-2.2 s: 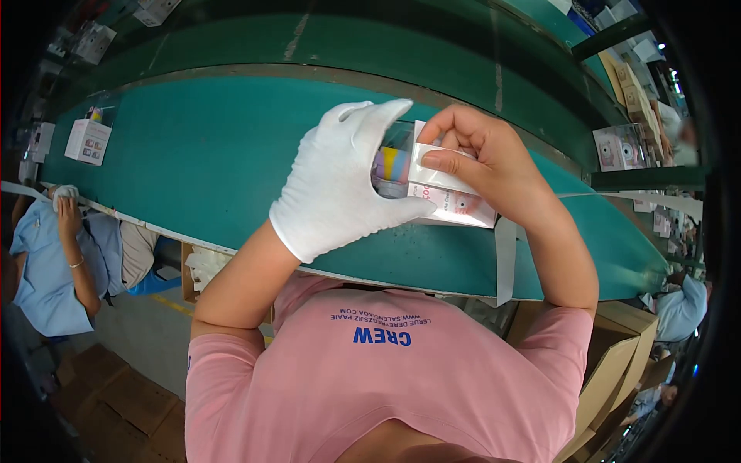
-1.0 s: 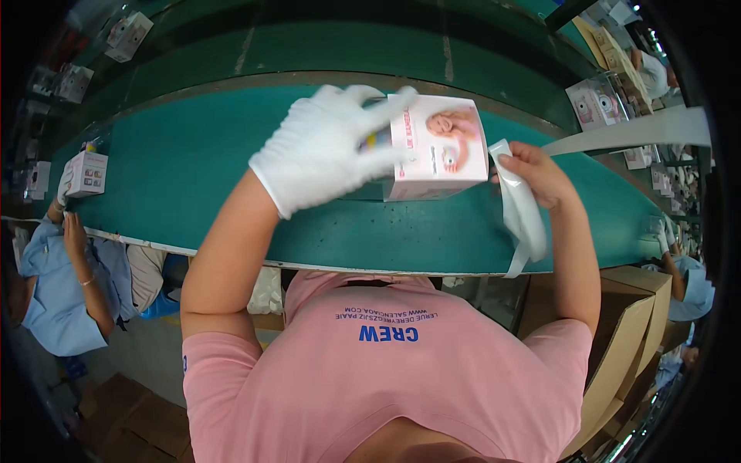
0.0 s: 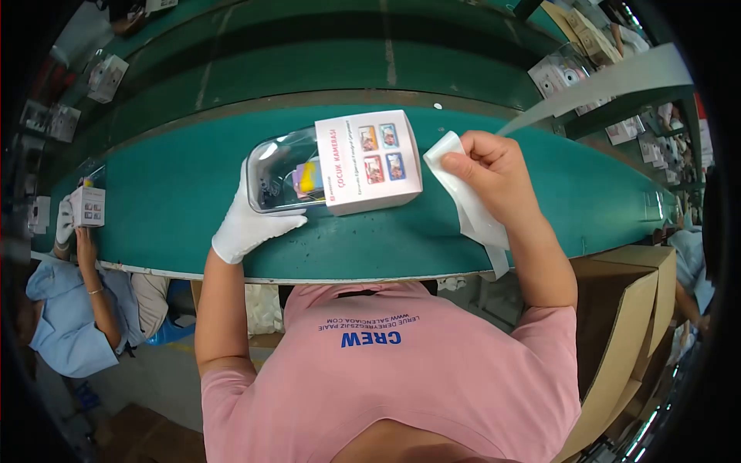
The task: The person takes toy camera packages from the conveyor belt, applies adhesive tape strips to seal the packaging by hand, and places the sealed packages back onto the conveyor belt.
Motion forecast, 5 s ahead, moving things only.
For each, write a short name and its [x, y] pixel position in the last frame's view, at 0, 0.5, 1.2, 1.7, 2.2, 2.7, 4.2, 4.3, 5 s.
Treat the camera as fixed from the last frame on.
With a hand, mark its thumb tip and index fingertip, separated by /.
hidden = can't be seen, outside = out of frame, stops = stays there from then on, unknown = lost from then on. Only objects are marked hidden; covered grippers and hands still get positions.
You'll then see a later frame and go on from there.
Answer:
toy camera package with clear lid: [336, 166] [345, 171] [345, 171] [345, 171] [345, 171] [345, 171] [407, 213] [411, 214] [457, 220]
long white tape backing strip: [465, 191] [370, 220] [386, 233] [392, 246] [382, 274] [388, 291] [472, 212] [462, 220] [488, 228]
left hand: [306, 212]/[282, 147] [336, 213]/[329, 204] [356, 219]/[348, 218] [354, 242]/[346, 243] [347, 256]/[340, 248] [354, 273]/[344, 271] [398, 250]/[368, 181] [400, 251]/[373, 176] [439, 263]/[444, 230]
right hand: [444, 160]/[449, 166] [355, 196]/[363, 186] [370, 186]/[378, 200] [387, 201]/[385, 210] [377, 254]/[366, 218] [386, 250]/[378, 235] [461, 210]/[460, 197] [460, 213]/[460, 199] [478, 221]/[480, 207]

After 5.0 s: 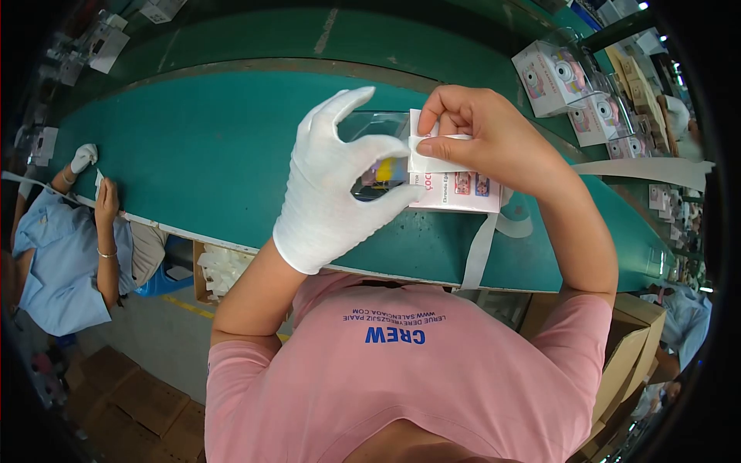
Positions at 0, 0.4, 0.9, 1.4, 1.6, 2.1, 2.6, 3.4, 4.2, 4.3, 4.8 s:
toy camera package with clear lid: [423, 162] [431, 145] [399, 171] [297, 195] [119, 170] [121, 198] stops
toy camera package with clear lid: [550, 75] [550, 75] [550, 75] [550, 75] [550, 75] [550, 75] [546, 76] [486, 191] stops
long white tape backing strip: [440, 159] [495, 145] [535, 175] [253, 356] [519, 210] [561, 197] [541, 164] [519, 276] [548, 309] [550, 308] [566, 304]
left hand: [397, 188]/[397, 151] [406, 171]/[412, 138] [359, 207]/[349, 120] [248, 233]/[214, 130] [111, 170]/[88, 112] [210, 37]/outside [529, 17]/[524, 36] [466, 285]/[474, 257] [544, 295]/[544, 294] [544, 292]/[543, 289] [557, 286]/[562, 281]
right hand: [432, 151]/[433, 140] [506, 144]/[508, 133] [535, 155]/[543, 117] [312, 343]/[261, 317] [546, 181]/[560, 157] [571, 166]/[567, 154] [547, 136]/[552, 123] [516, 269]/[512, 269] [553, 268]/[552, 269] [556, 274]/[555, 273] [565, 277]/[566, 274]

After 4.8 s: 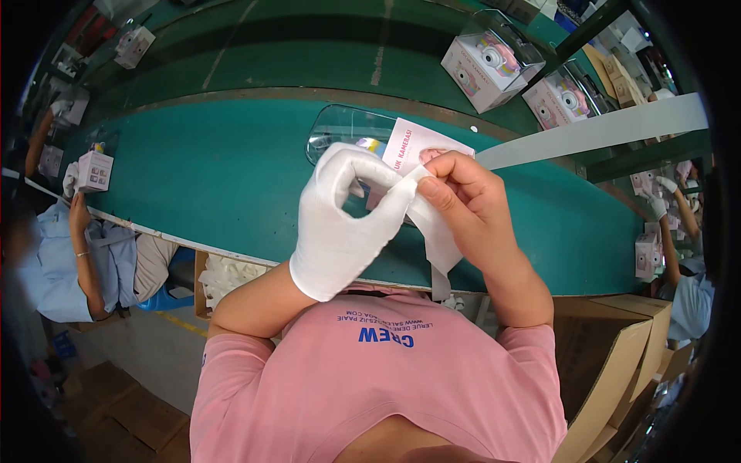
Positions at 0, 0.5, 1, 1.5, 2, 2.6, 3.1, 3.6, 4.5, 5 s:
toy camera package with clear lid: [394, 150] [415, 167] [437, 182] [461, 192] [477, 197] [485, 192] [483, 224] [540, 247] [540, 247] [556, 272]
long white tape backing strip: [431, 220] [481, 188] [453, 175] [481, 192] [546, 233] [551, 272] [567, 243] [570, 268] [575, 259] [569, 271]
left hand: [404, 196]/[392, 181] [376, 139]/[344, 106] [414, 181]/[400, 115] [435, 199]/[444, 175] [454, 182]/[450, 140] [395, 153]/[405, 132] [437, 251]/[439, 154] [550, 260]/[552, 241] [536, 236]/[535, 202] [551, 288]/[561, 235]
right hand: [418, 188]/[417, 183] [484, 162]/[479, 157] [451, 160]/[448, 149] [482, 183]/[484, 168] [537, 211]/[527, 206] [543, 252]/[543, 247] [564, 234]/[554, 236] [574, 254]/[567, 248] [575, 241]/[572, 245] [565, 253]/[569, 242]

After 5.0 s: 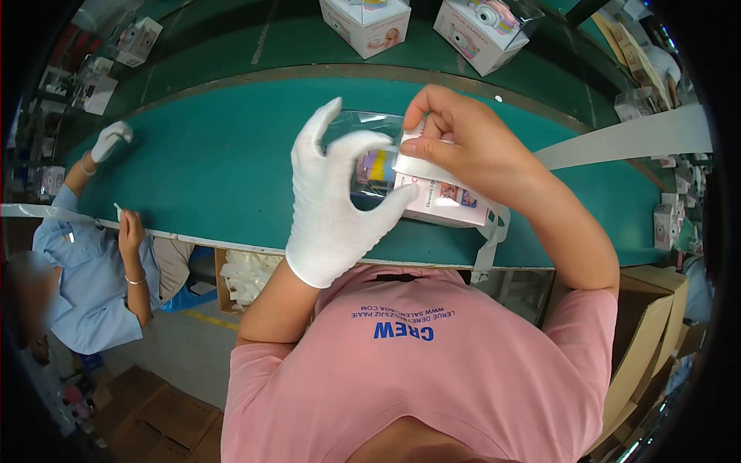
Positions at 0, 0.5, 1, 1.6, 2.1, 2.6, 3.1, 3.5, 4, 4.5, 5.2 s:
toy camera package with clear lid: [408, 171] [388, 199] [316, 255] [146, 144] [177, 110] stops
toy camera package with clear lid: [486, 25] [486, 25] [486, 25] [486, 25] [486, 25] [514, 58] [498, 205] [489, 188] [489, 188] [489, 188] [470, 199]
long white tape backing strip: [431, 169] [524, 228] [528, 351] [571, 227] [551, 172] [629, 163] [580, 248] [574, 275] [570, 291] [556, 289] [511, 214]
left hand: [407, 191]/[380, 127] [357, 245]/[360, 182] [177, 257]/[192, 201] [152, 177]/[80, 196] outside outside/[496, 25] [434, 241]/[407, 187] [538, 287]/[538, 267] [533, 282]/[536, 267] [526, 261]/[526, 258] [463, 208]/[401, 103]
right hand: [413, 149]/[417, 137] [512, 250]/[511, 164] [362, 363]/[312, 328] [556, 150]/[552, 126] [524, 91]/[523, 69] [545, 178]/[567, 80] [524, 306]/[565, 171] [507, 345]/[597, 164] [556, 259]/[563, 257] [548, 248]/[554, 247] [501, 174]/[506, 157]

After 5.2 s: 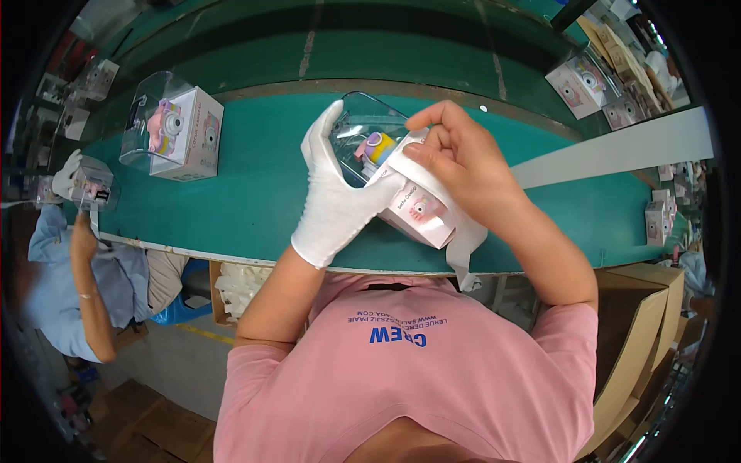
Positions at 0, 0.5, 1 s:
toy camera package with clear lid: [396, 174] [400, 176] [414, 180]
long white tape backing strip: [426, 179] [441, 194] [493, 250]
left hand: [396, 182]/[342, 113] [385, 186]/[384, 145] [382, 140]/[372, 100]
right hand: [414, 152]/[417, 139] [439, 175]/[447, 163] [486, 229]/[477, 224]

